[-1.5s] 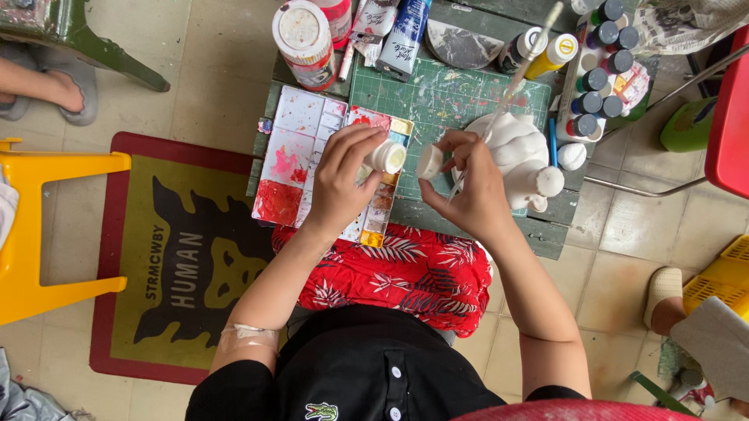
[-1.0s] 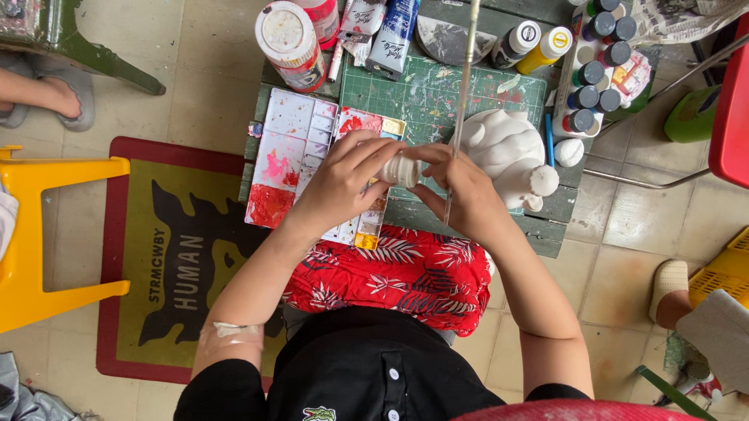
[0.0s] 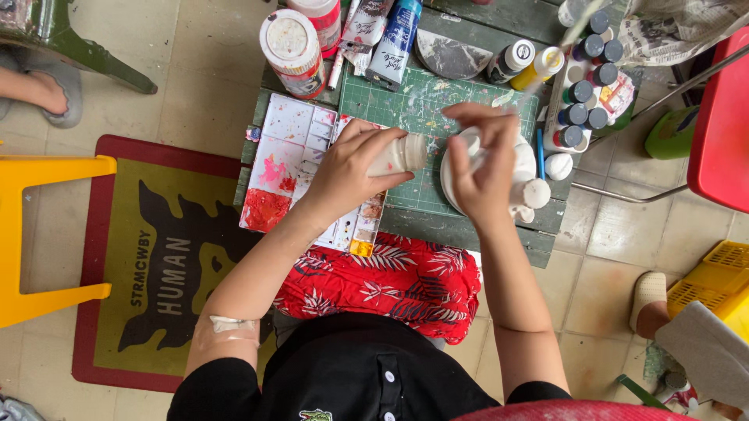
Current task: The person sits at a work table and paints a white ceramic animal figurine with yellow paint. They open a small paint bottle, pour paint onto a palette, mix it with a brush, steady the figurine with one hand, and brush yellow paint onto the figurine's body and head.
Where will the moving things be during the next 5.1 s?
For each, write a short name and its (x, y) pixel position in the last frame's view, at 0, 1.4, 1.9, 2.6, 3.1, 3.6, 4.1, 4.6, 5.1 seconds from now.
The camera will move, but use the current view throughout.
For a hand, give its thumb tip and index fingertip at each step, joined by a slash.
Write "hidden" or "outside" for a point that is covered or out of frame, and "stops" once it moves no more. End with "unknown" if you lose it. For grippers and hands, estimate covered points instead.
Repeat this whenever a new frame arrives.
small white paint bottle: (391, 156) (710, 365) (582, 415) (748, 419) outside outside outside outside outside
white bottle cap: (417, 151) (736, 354) outside outside outside outside outside outside outside
long thin paintbrush: (534, 84) outside outside outside outside outside hidden hidden hidden
left hand: (433, 180)/(427, 120) outside outside outside outside outside outside outside outside
right hand: (451, 146)/(480, 151) outside outside outside outside outside outside outside unknown

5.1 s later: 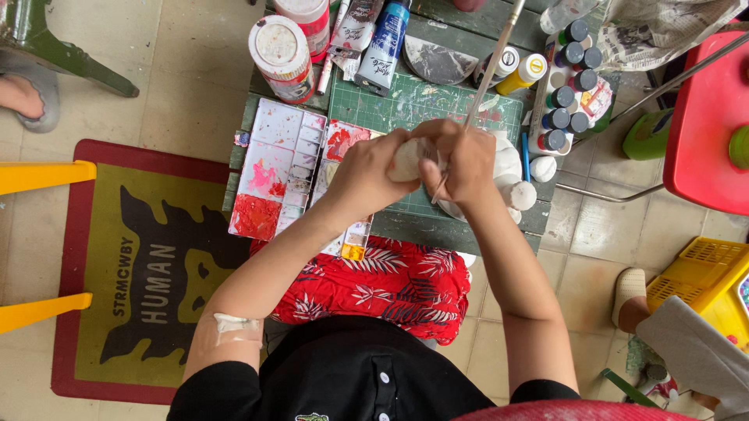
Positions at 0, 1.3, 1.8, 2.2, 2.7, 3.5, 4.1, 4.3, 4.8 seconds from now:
small white paint bottle: (406, 161) (403, 39) (337, 108) stops
white bottle cap: (426, 152) (414, 27) (339, 99) stops
long thin paintbrush: (489, 72) outside (426, 90) (248, 48) outside outside (373, 161) (357, 204) (320, 229)
yellow paint bottle: (518, 77) outside (336, 160) (183, 145) outside outside (260, 120) (268, 157) (257, 181)
white cap with yellow inside: (534, 67) hidden (389, 149) (300, 152) outside (399, 105) stops
left hand: (424, 177)/(413, 138) outside (358, 191)/(335, 123) (200, 157)/(244, 166) outside outside (273, 132)/(264, 99) (279, 159)/(272, 133) (266, 184)/(259, 159)
right hand: (422, 146)/(444, 147) outside (349, 149)/(388, 130) (226, 152)/(251, 115) outside outside (390, 159)/(385, 158) (377, 204)/(374, 202) (325, 228)/(323, 226)

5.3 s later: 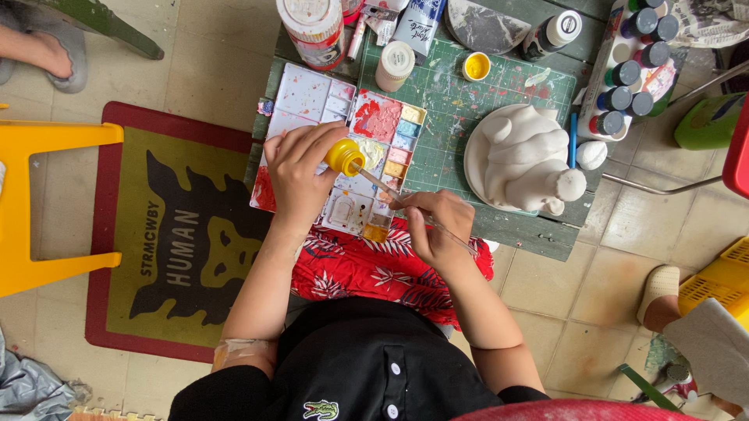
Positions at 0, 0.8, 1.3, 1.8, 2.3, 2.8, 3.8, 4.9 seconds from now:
long thin paintbrush: (414, 209) (418, 212) (427, 207) (452, 204) (477, 223) (482, 228) (457, 280) (401, 244)
yellow paint bottle: (343, 156) (271, 156) (307, 152) (334, 144) (360, 166) (356, 195) (329, 224) (256, 207)
left hand: (341, 154)/(342, 125) (281, 164)/(260, 128) (315, 156)/(295, 117) (346, 150)/(332, 108) (372, 167)/(359, 127) (372, 198)/(359, 163) (345, 225)/(327, 193) (277, 207)/(246, 167)
right hand: (409, 204)/(407, 203) (444, 211)/(431, 212) (433, 205)/(427, 204) (462, 202)/(453, 201) (486, 218)/(478, 216) (497, 228)/(488, 227) (463, 276)/(456, 279) (408, 239)/(397, 243)

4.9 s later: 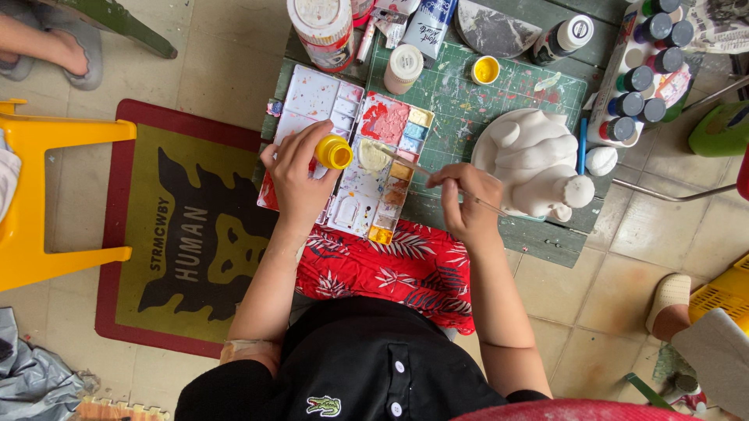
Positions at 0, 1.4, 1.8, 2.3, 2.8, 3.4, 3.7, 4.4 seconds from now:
long thin paintbrush: (441, 180) (388, 178) (401, 163) (394, 151) (410, 132) (393, 128) (369, 120) (370, 116)
yellow paint bottle: (332, 152) (275, 130) (282, 124) (268, 107) (273, 82) (265, 73) (270, 70) (265, 77)
left hand: (344, 155)/(331, 119) (287, 136)/(267, 96) (295, 133)/(276, 89) (280, 119)/(258, 71) (285, 97)/(265, 48) (277, 85)/(258, 31) (277, 83)/(258, 26) (265, 89)/(249, 36)
right hand: (447, 176)/(439, 179) (391, 169)/(384, 173) (407, 157)/(399, 160) (397, 155)/(392, 156) (415, 144)/(411, 136) (414, 128)/(406, 124) (386, 119)/(379, 114) (383, 113)/(376, 109)

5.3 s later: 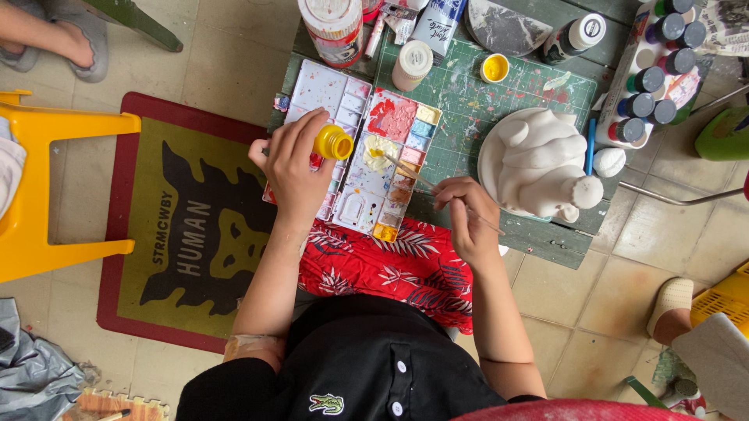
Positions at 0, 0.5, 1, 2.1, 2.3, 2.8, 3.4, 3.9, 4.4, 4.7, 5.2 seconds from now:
long thin paintbrush: (442, 192) (449, 203) (466, 208) (501, 179) (510, 175) (507, 182) (497, 189) (512, 177) (511, 153) (518, 125) (522, 82)
yellow paint bottle: (332, 143) (346, 156) (357, 164) (389, 147) (387, 140) (387, 144) (391, 144) (398, 130) (393, 109) (394, 91) (394, 70)
left hand: (333, 143)/(325, 107) (344, 159)/(340, 124) (357, 167)/(354, 134) (386, 151)/(389, 114) (385, 146)/(386, 109) (384, 148)/(387, 112) (389, 151)/(389, 112) (398, 136)/(398, 96) (397, 117)/(396, 71) (398, 98)/(397, 50) (397, 80)/(397, 27)
right hand: (453, 193)/(441, 196) (461, 201)/(447, 206) (483, 204)/(466, 209) (512, 175)/(495, 177) (526, 169)/(507, 177) (530, 178)/(510, 185) (517, 186)/(501, 189) (532, 173)/(516, 180) (521, 144)/(504, 150) (527, 115)/(510, 120) (524, 69)/(509, 84)

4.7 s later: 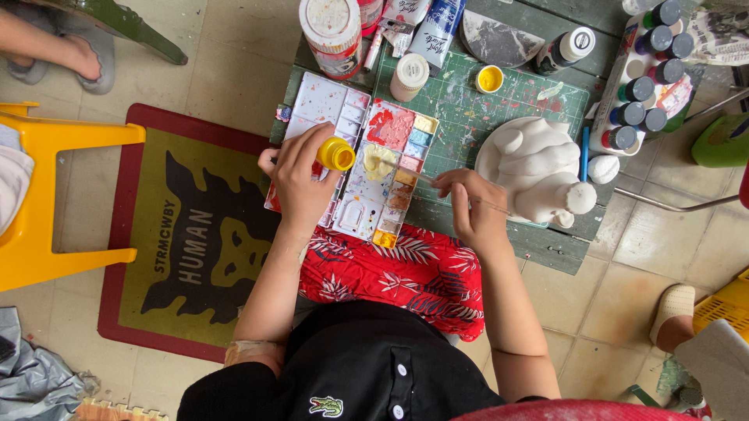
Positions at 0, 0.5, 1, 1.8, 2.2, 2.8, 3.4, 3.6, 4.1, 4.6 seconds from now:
long thin paintbrush: (447, 187) (448, 151) (460, 150) (457, 122) (445, 120) (429, 120) (453, 95) (455, 96) (447, 84) (447, 95)
yellow paint bottle: (335, 154) (334, 136) (341, 122) (343, 94) (328, 92) (325, 81) (326, 62) (325, 56) (322, 48) (328, 49)
left hand: (342, 159)/(332, 122) (341, 142)/(332, 102) (347, 128)/(338, 87) (350, 103)/(341, 56) (334, 104)/(325, 55) (329, 91)/(319, 44) (333, 75)/(323, 24) (333, 68)/(323, 16) (328, 61)/(317, 8) (332, 63)/(323, 13)
right hand: (455, 179)/(441, 183) (449, 140)/(437, 152) (470, 138)/(455, 146) (471, 118)/(456, 120) (461, 116)/(444, 120) (439, 115)/(430, 122) (469, 87)/(455, 92) (468, 83)/(453, 96) (459, 74)/(449, 79) (452, 104)/(451, 94)

